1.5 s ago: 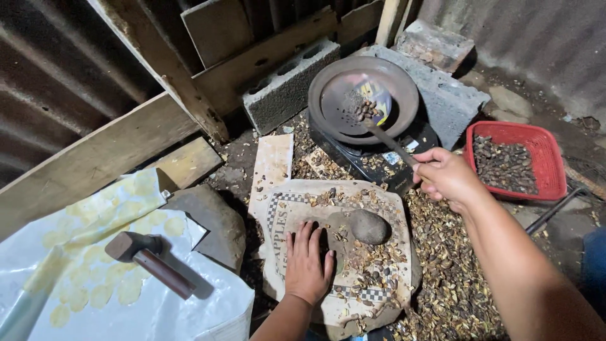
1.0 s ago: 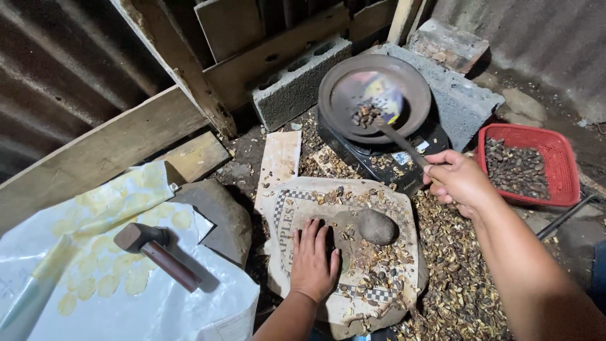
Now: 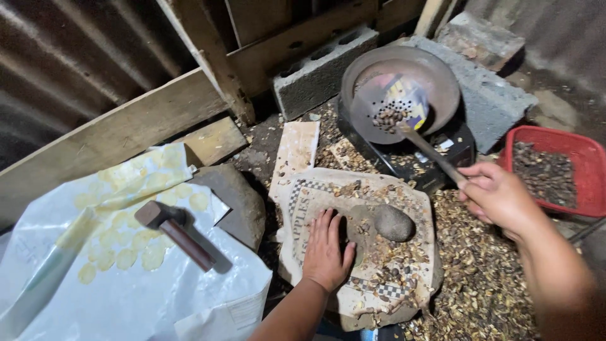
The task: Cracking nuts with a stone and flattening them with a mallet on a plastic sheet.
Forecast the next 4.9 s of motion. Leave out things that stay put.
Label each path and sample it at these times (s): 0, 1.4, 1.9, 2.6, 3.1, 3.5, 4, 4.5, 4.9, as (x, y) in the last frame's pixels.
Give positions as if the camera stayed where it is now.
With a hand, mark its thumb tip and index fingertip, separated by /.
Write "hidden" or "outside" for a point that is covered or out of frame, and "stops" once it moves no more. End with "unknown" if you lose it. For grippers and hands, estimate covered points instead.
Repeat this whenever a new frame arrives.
perforated metal skimmer with wooden handle: (409, 133) (422, 97) (402, 113) (378, 126) stops
oval grey pounding stone: (393, 223) (393, 223) (393, 223) (374, 223) (360, 215) (355, 219) (356, 217) (356, 221) (350, 214)
left hand: (353, 243)/(337, 214) (346, 242)/(337, 224) (342, 238)/(336, 222) (346, 233)/(336, 228) (331, 234)/(329, 224) (338, 228)/(333, 226) (331, 232)/(326, 220) (335, 234)/(330, 229) (329, 233)/(326, 227)
right hand: (465, 189)/(461, 176) (451, 152)/(451, 139) (406, 192)/(417, 162) (365, 228)/(366, 209) (351, 222)/(356, 204) (349, 231)/(354, 214) (347, 221)/(352, 205) (347, 228)/(348, 209) (343, 219)/(348, 202)

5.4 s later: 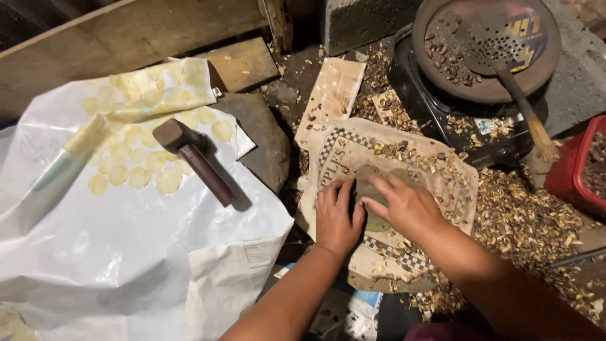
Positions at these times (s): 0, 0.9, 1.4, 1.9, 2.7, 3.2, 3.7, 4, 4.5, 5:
oval grey pounding stone: (372, 186) (388, 190) (389, 196) (383, 185) (378, 187) (369, 185) (378, 188) (364, 188) (371, 191) (368, 196)
left hand: (361, 205)/(353, 182) (355, 212)/(348, 183) (360, 197)/(356, 194) (354, 200)/(353, 188) (351, 198)/(350, 189) (355, 202)/(345, 183) (358, 198)/(352, 191) (344, 200)/(346, 187) (348, 196)/(339, 174) (345, 217)/(343, 208)
right hand: (367, 199)/(370, 177) (377, 192)/(383, 170) (379, 202)/(384, 180) (380, 191)/(385, 173) (368, 190)/(375, 172) (366, 192)/(368, 169) (373, 198)/(376, 176) (360, 191)/(361, 171) (368, 205)/(366, 185) (361, 200)/(365, 176)

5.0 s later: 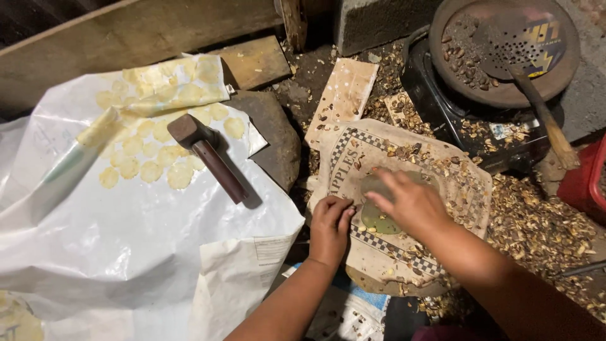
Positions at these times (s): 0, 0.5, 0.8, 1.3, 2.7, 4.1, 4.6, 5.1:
oval grey pounding stone: (379, 189) (386, 181) (368, 178) (386, 176) (442, 191) stops
handful of nuts: (382, 203) (382, 203) (382, 203) (382, 203) (382, 203) (368, 223) (348, 236) (352, 235)
left hand: (354, 209)/(352, 200) (365, 183)/(361, 171) (357, 199)/(346, 170) (366, 200)/(355, 171) (371, 233)/(372, 223) (353, 205)/(363, 203) (344, 215)/(353, 215) (335, 209)/(351, 209)
right hand: (372, 192)/(376, 169) (383, 190)/(388, 168) (364, 184)/(366, 161) (381, 183)/(385, 161) (409, 215)/(408, 208) (392, 206)/(384, 201) (399, 217)/(391, 206) (382, 210)/(388, 208)

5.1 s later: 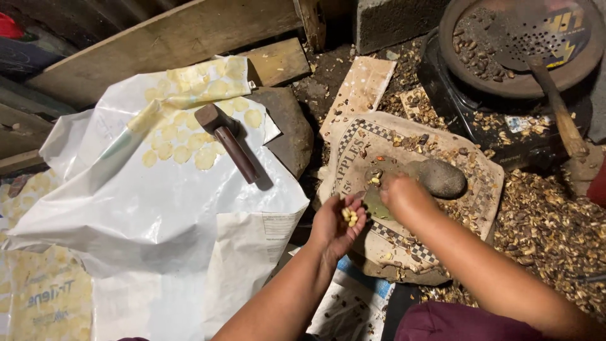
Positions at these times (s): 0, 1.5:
left hand: (336, 192)/(352, 193) (359, 194)/(368, 196)
right hand: (383, 196)/(389, 195) (402, 199)/(400, 194)

